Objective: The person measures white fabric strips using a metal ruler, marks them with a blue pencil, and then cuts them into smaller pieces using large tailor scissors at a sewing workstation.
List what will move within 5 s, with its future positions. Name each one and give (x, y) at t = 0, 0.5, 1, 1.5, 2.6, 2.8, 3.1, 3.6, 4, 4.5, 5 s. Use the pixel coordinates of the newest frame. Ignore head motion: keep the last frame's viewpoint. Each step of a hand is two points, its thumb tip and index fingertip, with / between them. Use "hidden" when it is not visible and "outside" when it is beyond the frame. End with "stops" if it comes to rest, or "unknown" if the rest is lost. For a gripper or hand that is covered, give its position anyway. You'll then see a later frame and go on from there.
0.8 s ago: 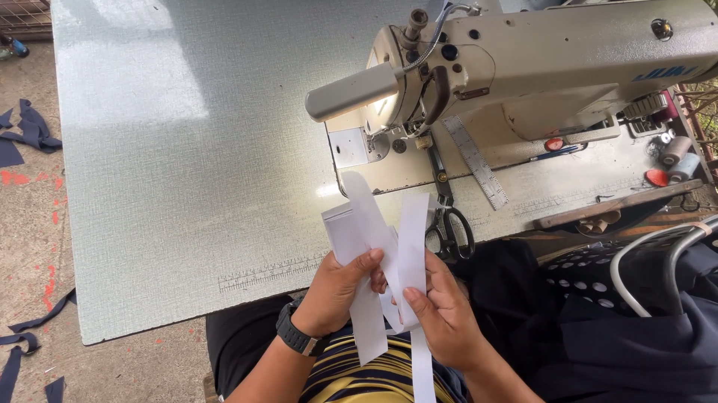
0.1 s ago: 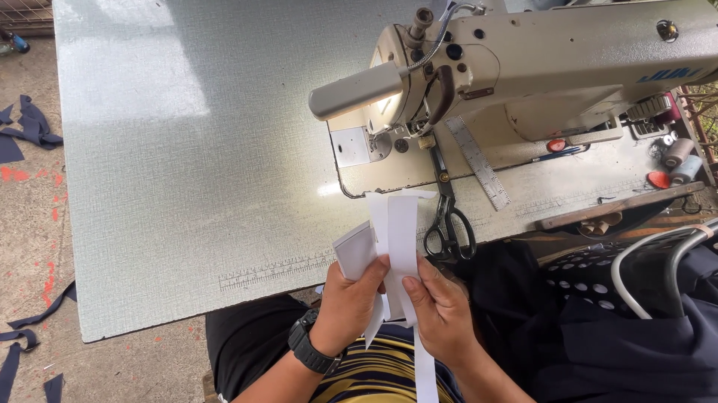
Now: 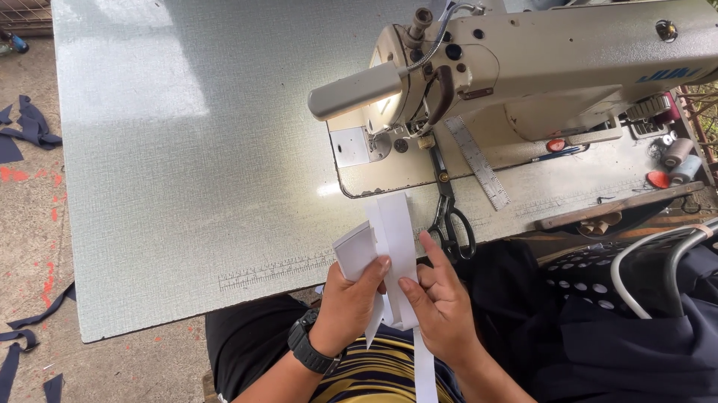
bundle of white fabric strips: (387, 260) (393, 268) (387, 262) (366, 242) (283, 274) (263, 254) (258, 259) (263, 269) (257, 279) (264, 270) (273, 274)
single white fabric strip: hidden hidden hidden outside outside outside outside outside outside (492, 162) hidden
left hand: (384, 258)/(382, 282) (374, 241)/(390, 265) (388, 258)/(405, 270) (389, 257)/(408, 250) (258, 236)/(292, 253) (240, 236)/(278, 245) (234, 224)/(269, 233) (255, 243)/(282, 256) (252, 254)/(279, 267) (267, 246)/(289, 262) (277, 252)/(300, 269)
right hand: (405, 283)/(420, 239) (414, 287)/(423, 250) (401, 280)/(406, 250) (404, 278)/(400, 254) (351, 338)/(363, 339) (362, 314)/(380, 318) (375, 317)/(392, 331) (472, 154)/(476, 143) (487, 112)/(485, 122) (534, 202)/(540, 200) (522, 354)/(500, 352)

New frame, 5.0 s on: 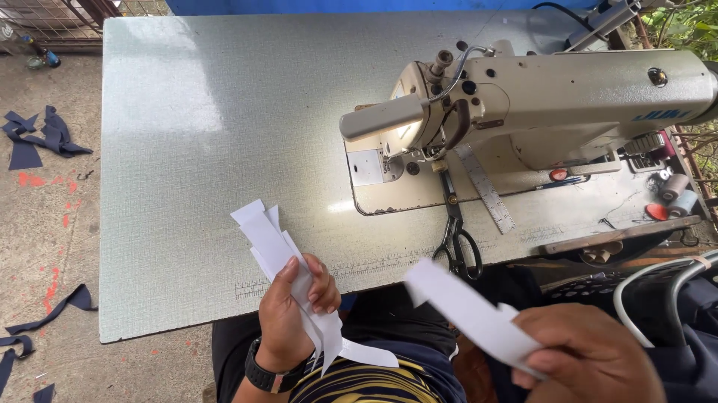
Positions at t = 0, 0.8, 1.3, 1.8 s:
bundle of white fabric strips: (292, 280) (271, 278) (265, 278) (264, 269)
single white fabric strip: (473, 316) (264, 271) hidden hidden
left hand: (296, 259)/(317, 276) (277, 259)/(305, 271) (285, 264)/(302, 267) (271, 257)/(291, 263)
right hand: (529, 357)/(508, 358) (331, 308)/(322, 279) (325, 321)/(315, 292) (334, 332)/(325, 303)

